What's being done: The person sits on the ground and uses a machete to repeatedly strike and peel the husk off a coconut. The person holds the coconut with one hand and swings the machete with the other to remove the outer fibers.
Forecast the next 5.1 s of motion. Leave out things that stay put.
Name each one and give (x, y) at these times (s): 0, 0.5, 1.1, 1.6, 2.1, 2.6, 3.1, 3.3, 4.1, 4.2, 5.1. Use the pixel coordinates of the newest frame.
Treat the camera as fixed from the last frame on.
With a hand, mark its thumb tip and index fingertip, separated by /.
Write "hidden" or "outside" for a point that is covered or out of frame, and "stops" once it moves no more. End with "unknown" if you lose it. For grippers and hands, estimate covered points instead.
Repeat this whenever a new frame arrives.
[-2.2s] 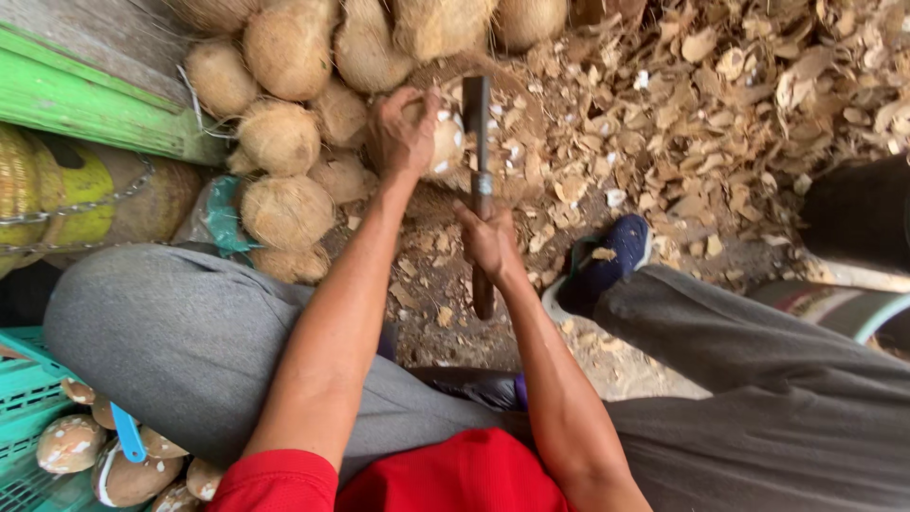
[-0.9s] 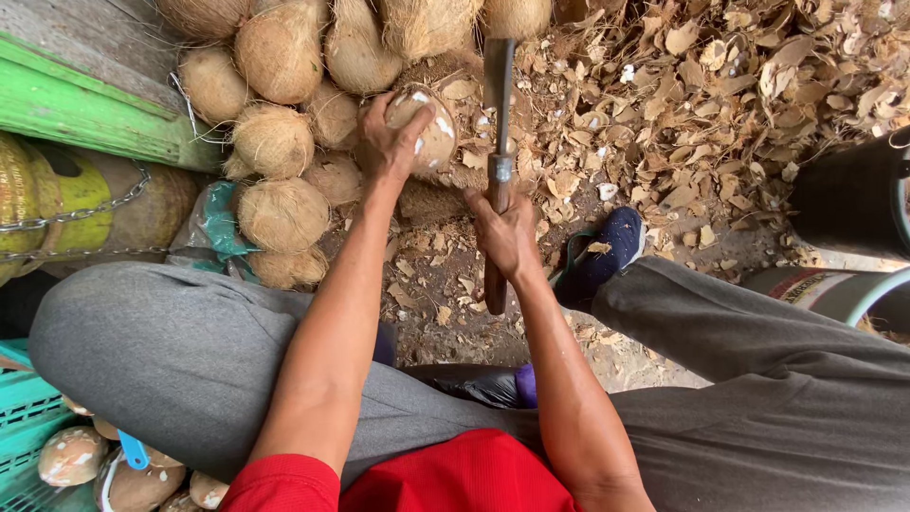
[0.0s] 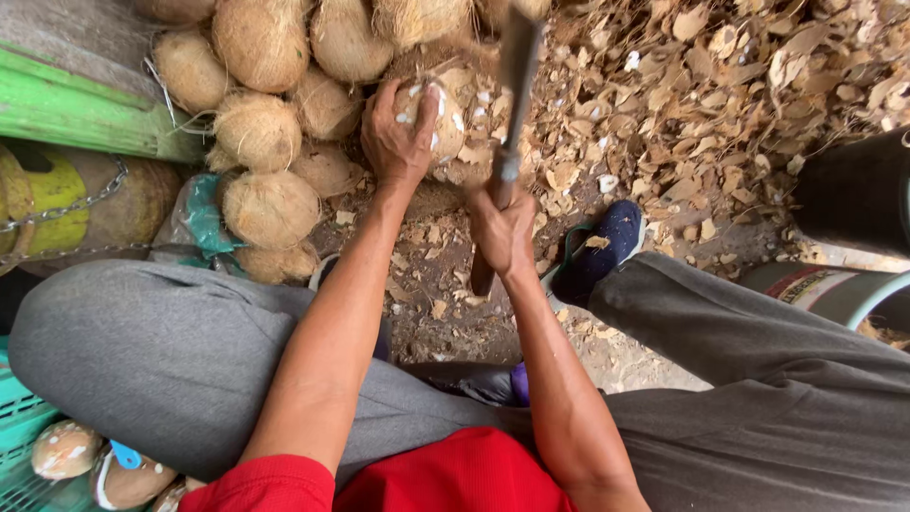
machete with wooden handle: (506, 166) (489, 177) (471, 180) (487, 185) (522, 153) (489, 175) (483, 174) (515, 156) (482, 172) (492, 165) (536, 150)
left hand: (431, 93)/(401, 78) (433, 98)/(396, 75) (417, 78)/(381, 74) (416, 77)/(394, 78) (443, 114)/(419, 87) (437, 76)/(420, 86) (434, 80)/(423, 87) (429, 79)/(427, 90) stops
right hand: (471, 187)/(473, 207) (466, 200)/(472, 211) (450, 198)/(465, 222) (465, 211)/(472, 216) (488, 175)/(497, 199) (466, 193)/(481, 218) (464, 195)/(477, 218) (480, 186)/(486, 207) (464, 196)/(475, 218) (467, 201)/(477, 220) (489, 172)/(496, 199)

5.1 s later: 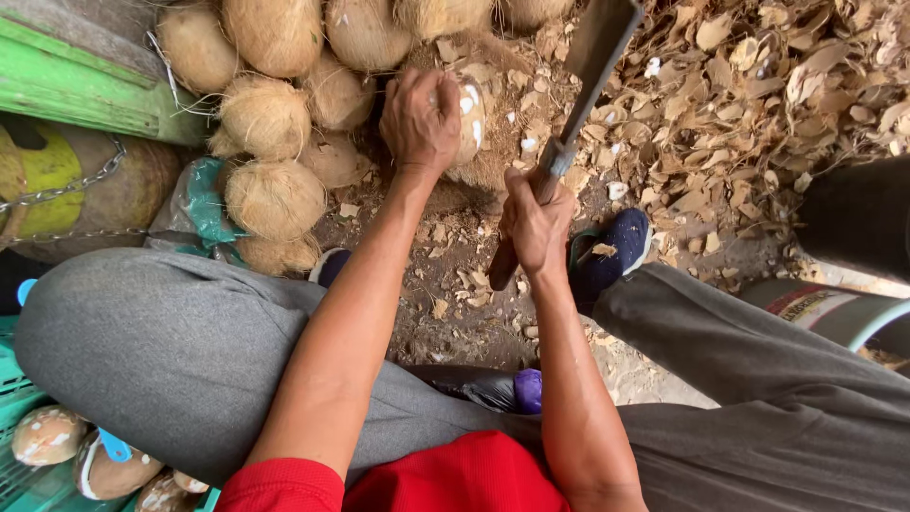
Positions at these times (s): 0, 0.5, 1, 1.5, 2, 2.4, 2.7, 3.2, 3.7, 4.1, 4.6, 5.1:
machete with wooden handle: (557, 158) (529, 166) (526, 164) (544, 151) (537, 157) (488, 176) (541, 171) (538, 167) (548, 158) (505, 176) (490, 183) (484, 183)
left hand: (448, 75)/(444, 85) (450, 74)/(443, 81) (448, 82)/(443, 98) (447, 75)/(441, 79) (435, 67)/(434, 85) (435, 69)/(429, 86) (444, 72)/(437, 82) (424, 68)/(424, 94) (419, 65)/(424, 94) (424, 64)/(424, 92) (427, 68)/(421, 88) (424, 56)/(423, 83)
right hand: (507, 176)/(512, 205) (498, 192)/(502, 211) (496, 199)/(500, 217) (499, 190)/(503, 206) (500, 187)/(504, 206) (475, 204)/(481, 221) (486, 188)/(493, 199) (487, 192)/(489, 210) (499, 182)/(500, 202) (480, 207)/(485, 216) (471, 214)/(481, 208) (458, 206)/(464, 203)

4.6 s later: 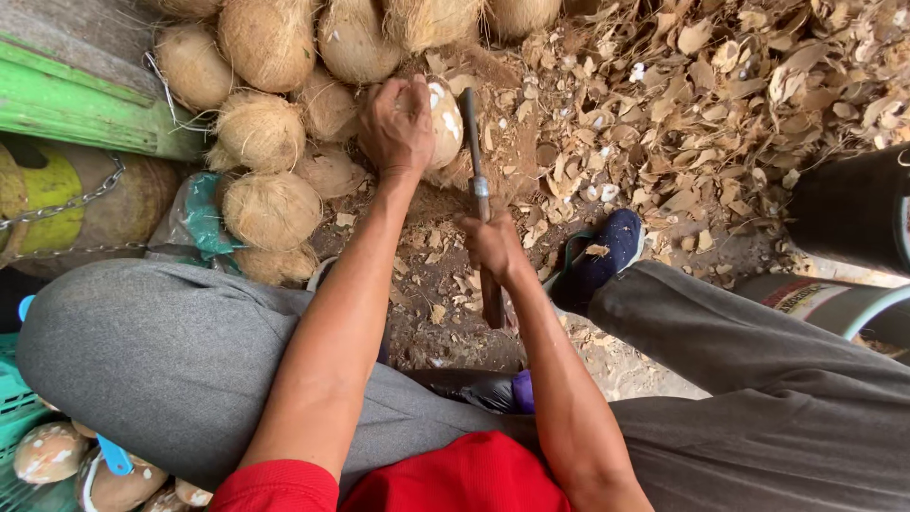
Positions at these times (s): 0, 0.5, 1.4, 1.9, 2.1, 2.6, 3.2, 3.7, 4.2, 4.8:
machete with wooden handle: (481, 188) (475, 188) (506, 192) (491, 189) (499, 185) (512, 186) (504, 174) (535, 157) (483, 175) (487, 175)
left hand: (414, 78)/(409, 98) (411, 67)/(412, 94) (448, 83)/(427, 89) (453, 83)/(432, 88) (445, 86)/(432, 104) (439, 91)/(420, 89) (438, 74)/(416, 68) (426, 70)/(414, 72) (430, 70)/(416, 72) (439, 68)/(426, 70)
right hand: (463, 219)/(472, 213) (449, 211)/(456, 208) (484, 204)/(497, 230) (478, 201)/(488, 232) (476, 204)/(487, 231) (478, 199)/(482, 221) (480, 188)/(489, 207) (492, 174)/(492, 200) (464, 197)/(476, 215) (467, 195)/(474, 213)

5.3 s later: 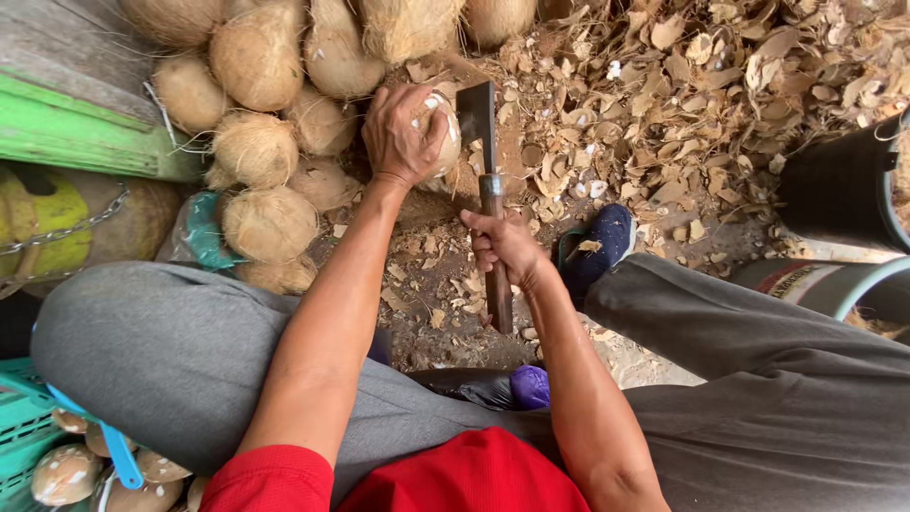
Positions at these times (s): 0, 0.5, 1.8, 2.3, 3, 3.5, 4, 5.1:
machete with wooden handle: (491, 185) (452, 208) (479, 163) (456, 183) (454, 179) (447, 194) (488, 158) (484, 172)
peeled coconut with white patches: (422, 135) (390, 145) (393, 138) (390, 133) (396, 129) (393, 139) (400, 131) (402, 131)
left hand: (435, 103)/(425, 89) (382, 103)/(381, 122) (376, 83)/(387, 122) (370, 80)/(376, 119) (378, 75)/(379, 111) (371, 80)/(375, 117) (405, 101)/(372, 83) (391, 83)/(374, 94)
right hand: (460, 212)/(475, 224) (429, 228)/(448, 248) (453, 191)/(460, 211) (440, 215)/(449, 222) (435, 203)/(445, 224) (429, 217)/(434, 228) (458, 193)/(464, 219) (456, 195)/(468, 219)

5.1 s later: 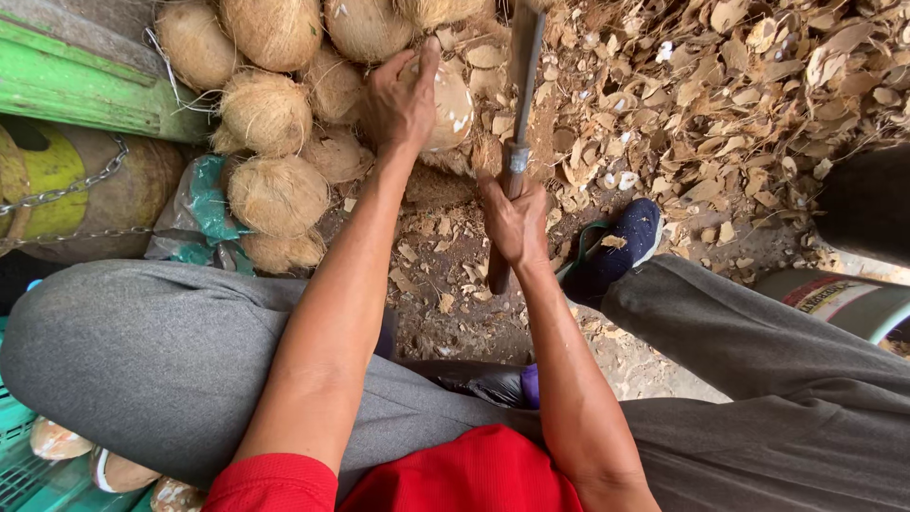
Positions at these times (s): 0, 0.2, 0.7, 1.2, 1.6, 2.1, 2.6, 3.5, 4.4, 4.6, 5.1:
machete with wooden handle: (516, 158) (489, 172) (485, 169) (540, 153) (498, 169) (473, 176) (508, 167) (495, 167) (474, 174) (511, 154) (485, 164)
peeled coconut with white patches: (432, 105) (427, 108) (433, 105) (429, 105) (419, 115) (418, 109) (423, 112) (414, 109) (417, 108) (423, 106) (408, 105)
left hand: (425, 51)/(405, 62) (426, 48)/(413, 55) (436, 52)/(413, 55) (456, 86)/(416, 61) (415, 66)/(408, 87) (401, 59)/(400, 89) (405, 64)/(397, 99) (401, 56)/(399, 88) (406, 50)/(402, 81) (412, 46)/(408, 69) (430, 62)/(408, 71)
right hand: (484, 180)/(494, 206) (473, 194)/(473, 203) (471, 186)/(479, 200) (501, 179)/(505, 197) (469, 187)/(487, 217) (453, 201)/(456, 209) (472, 181)/(485, 198) (471, 191)/(479, 210) (453, 192)/(467, 215) (476, 173)/(486, 200) (466, 190)/(476, 209)

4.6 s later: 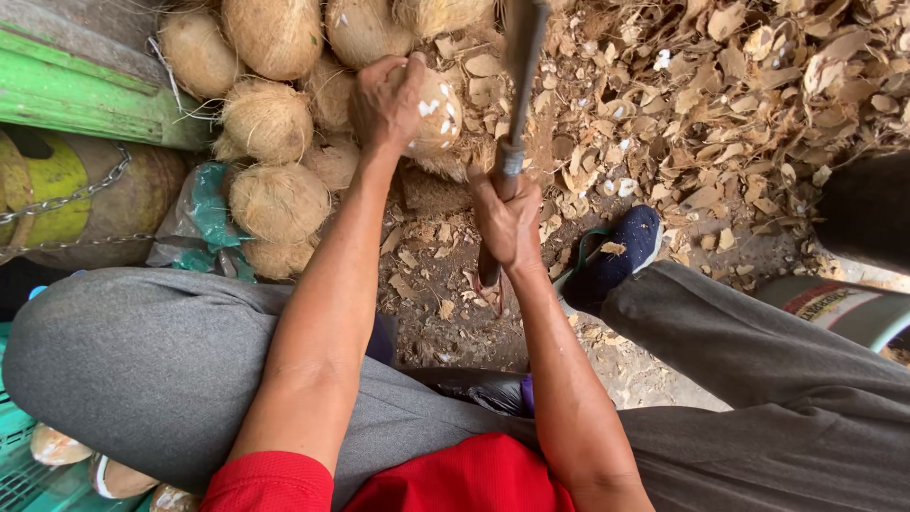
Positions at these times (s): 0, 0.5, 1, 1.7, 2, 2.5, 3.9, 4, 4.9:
machete with wooden handle: (509, 159) (484, 169) (476, 173) (479, 168) (485, 182) (545, 151) (502, 182) (513, 169) (490, 185)
left hand: (410, 54)/(407, 76) (428, 69)/(407, 78) (424, 67)/(415, 92) (430, 65)/(413, 66) (438, 81)/(424, 78) (435, 91)/(415, 87) (424, 66)/(425, 91) (422, 73)/(425, 98) (419, 66)/(424, 92)
right hand: (475, 178)/(485, 205) (465, 195)/(475, 214) (449, 196)/(457, 218) (452, 191)/(460, 210) (460, 191)/(481, 198) (510, 189)/(526, 219) (473, 200)/(486, 218) (485, 189)/(495, 213) (466, 209)/(477, 220)

